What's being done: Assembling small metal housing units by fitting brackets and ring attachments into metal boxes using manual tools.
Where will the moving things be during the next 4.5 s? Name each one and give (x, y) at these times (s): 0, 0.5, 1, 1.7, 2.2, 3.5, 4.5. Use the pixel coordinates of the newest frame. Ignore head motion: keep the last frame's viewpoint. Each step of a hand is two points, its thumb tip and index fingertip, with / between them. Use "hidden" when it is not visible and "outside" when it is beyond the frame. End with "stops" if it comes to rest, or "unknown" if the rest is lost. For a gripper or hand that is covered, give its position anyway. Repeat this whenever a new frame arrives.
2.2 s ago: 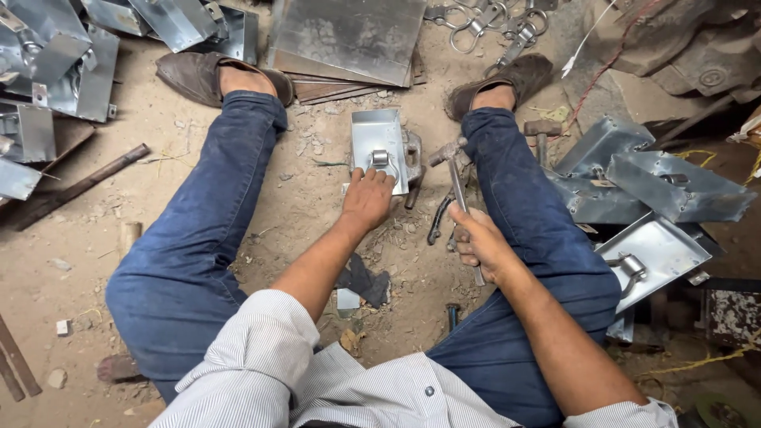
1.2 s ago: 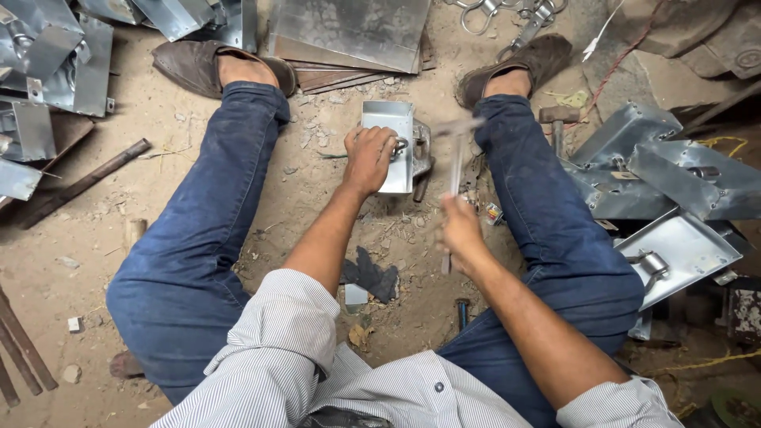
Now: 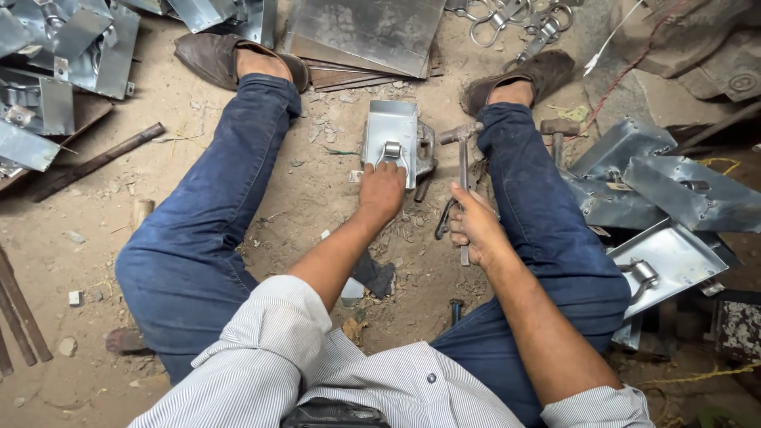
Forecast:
metal box with ring attachment: (391, 143) (397, 160) (384, 169) (372, 175) (376, 179) (379, 180) (396, 139)
ball-peen hammer with metal handle: (464, 188) (469, 184) (461, 193) (456, 190) (447, 192) (439, 189) (629, 181)
left hand: (394, 186)/(397, 180) (406, 214)/(403, 189) (380, 193)/(380, 190) (356, 172)/(349, 185) (364, 172)/(350, 189) (367, 170)/(351, 188) (415, 173)/(412, 157)
right hand: (454, 185)/(450, 192) (457, 182)/(459, 192) (450, 190)/(450, 196) (447, 194)/(450, 210) (446, 210)/(444, 222) (440, 202)/(447, 213) (615, 206)/(574, 216)

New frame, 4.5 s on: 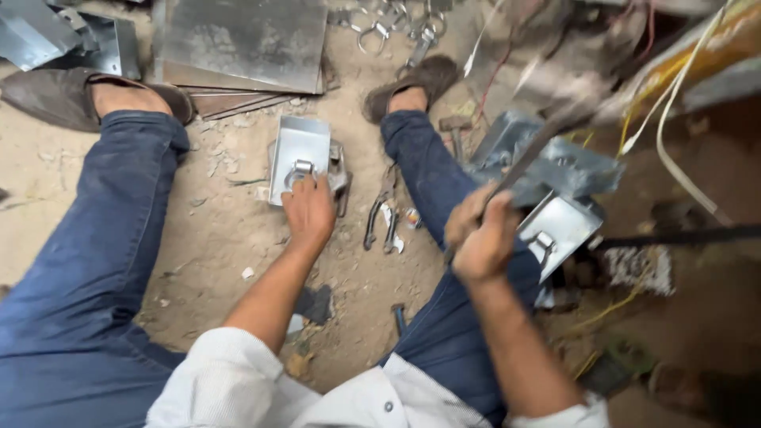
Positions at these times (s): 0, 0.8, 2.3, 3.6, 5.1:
metal box with ring attachment: (300, 160) (309, 165) (310, 171) (304, 172) (297, 173)
ball-peen hammer with metal handle: (517, 170) (561, 250) (470, 217) (361, 207) (411, 241)
left hand: (328, 191)/(322, 175) (314, 173)/(310, 166) (301, 158)/(289, 145) (303, 161)/(310, 156) (306, 215)/(310, 199)
right hand: (511, 196)/(480, 210) (586, 272)/(523, 240) (472, 213)/(448, 230) (355, 193)/(347, 203) (400, 221)/(396, 235)

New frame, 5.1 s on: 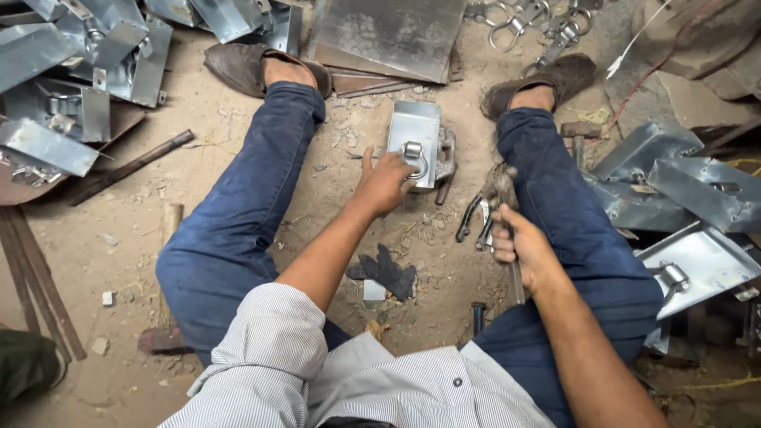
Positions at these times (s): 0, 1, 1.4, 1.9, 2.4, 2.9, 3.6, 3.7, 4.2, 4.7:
metal box with ring attachment: (413, 144) (412, 142) (413, 144) (413, 147) (411, 144) (445, 154) (454, 173) (453, 170) (452, 170) (441, 162)
ball-peen hammer with metal handle: (509, 232) (502, 230) (505, 228) (494, 232) (495, 234) (512, 218) (481, 229) (480, 220) (504, 190) (520, 197)
left hand: (412, 185)/(418, 171) (427, 194)/(425, 162) (410, 109)/(412, 84) (388, 192)/(370, 169) (402, 175)/(395, 178) (412, 175)/(393, 144) (406, 181)/(406, 150) (405, 181)/(405, 151) (404, 179)/(402, 156) (396, 167)/(395, 153)
right hand: (503, 209)/(495, 223) (496, 205)/(485, 212) (501, 203)/(489, 211) (486, 210)/(480, 218) (487, 211)/(480, 219) (514, 199)/(494, 205) (480, 212)/(465, 222) (476, 214)/(464, 229) (501, 190)/(487, 209) (525, 183)/(508, 209)

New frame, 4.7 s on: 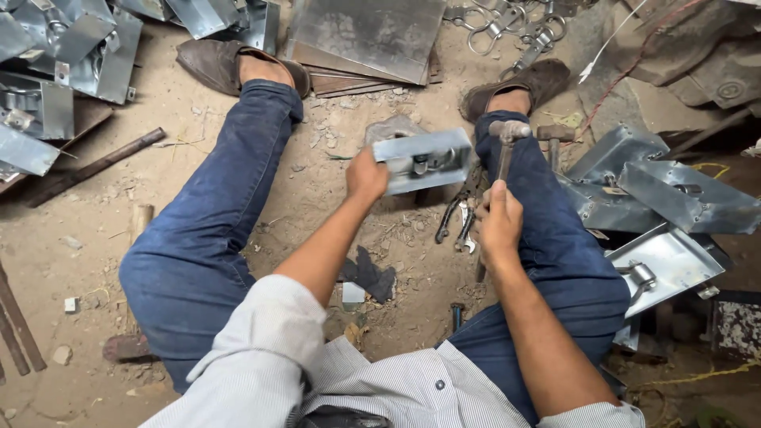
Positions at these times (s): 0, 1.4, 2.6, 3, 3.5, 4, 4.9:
metal box with ring attachment: (422, 160) (400, 157) (379, 140) (386, 141) (391, 146) (398, 146) (405, 151)
ball-peen hammer with metal handle: (498, 194) (459, 221) (447, 202) (443, 209) stops
left hand: (377, 165)/(377, 151) (393, 185)/(389, 189) (373, 192)/(371, 176) (375, 193)/(376, 181) (379, 196)/(380, 182) (380, 198)/(382, 182) (384, 201)/(388, 187)
right hand: (503, 180)/(487, 206) (448, 201)/(445, 215) (438, 219)/(450, 197) (427, 224)/(444, 197) (424, 224)/(443, 198) (423, 226)/(445, 200) (437, 207)/(435, 198)

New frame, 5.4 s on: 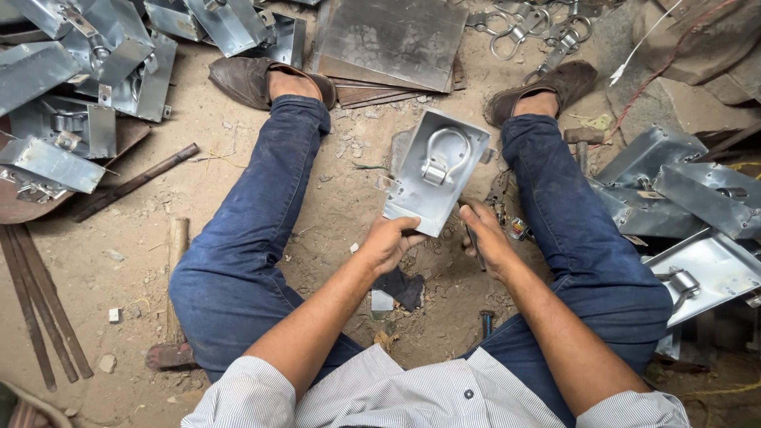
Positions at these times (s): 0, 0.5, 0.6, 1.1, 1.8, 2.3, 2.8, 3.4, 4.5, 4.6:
metal box with ring attachment: (436, 171) (456, 180) (456, 181) (412, 219) (438, 156) stops
ball-peen hammer with metal handle: (468, 228) (464, 222) (464, 221) (459, 215) (520, 168) (619, 209) (479, 192) (506, 194) (529, 196) (521, 190)
left hand: (416, 219)/(418, 205) (430, 223)/(435, 228) (428, 221)/(422, 245) (401, 203)/(400, 185) (413, 164)/(406, 137) (418, 159)/(405, 131) (424, 149)/(406, 135) (424, 151)/(409, 131) (421, 156)/(410, 135) (419, 158)/(410, 136)
right hand: (464, 205)/(466, 201) (462, 214)/(455, 219) (469, 212)/(461, 214) (441, 247)/(438, 230) (513, 212)/(542, 173) (570, 243)/(550, 219) (472, 211)/(473, 221) (502, 213)/(492, 232) (529, 214)/(512, 234) (528, 204)/(509, 227)

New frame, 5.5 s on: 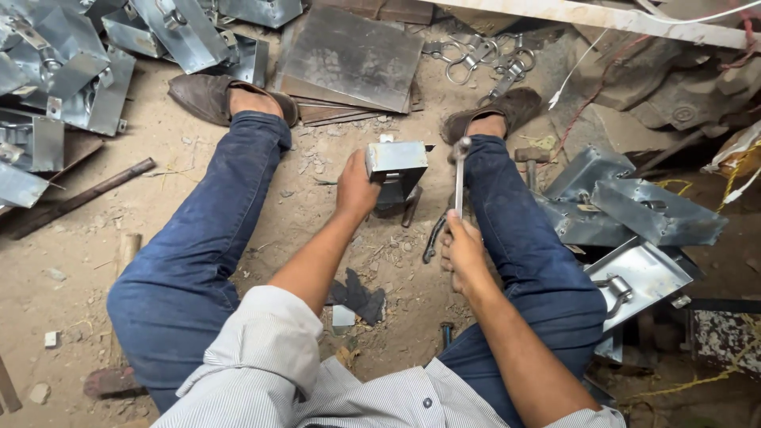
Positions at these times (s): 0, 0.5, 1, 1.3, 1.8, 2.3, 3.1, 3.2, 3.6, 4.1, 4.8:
metal box with ring attachment: (396, 170) (352, 202) (355, 192) (358, 192) (362, 202) (361, 199) (371, 208) (371, 210) (387, 204) (425, 172) (427, 170)
ball-peen hammer with metal handle: (458, 208) (423, 228) (413, 226) (419, 241) stops
left hand: (377, 174)/(365, 150) (333, 194)/(334, 200) (334, 190)/(339, 194) (337, 194)/(334, 182) (339, 201)/(336, 187) (339, 199)/(336, 185) (347, 205)/(345, 192) (348, 204)/(348, 192) (356, 187)/(361, 195) (351, 191)/(352, 194) (353, 191)/(354, 195)
right hand: (454, 211)/(448, 228) (421, 232)/(418, 237) (410, 235)/(418, 217) (407, 241)/(416, 225) (405, 242)/(411, 217) (410, 235)/(413, 218) (426, 211)/(411, 211) (415, 221)/(404, 213) (423, 223)/(412, 224) (454, 204)/(439, 201) (456, 202)/(442, 195)

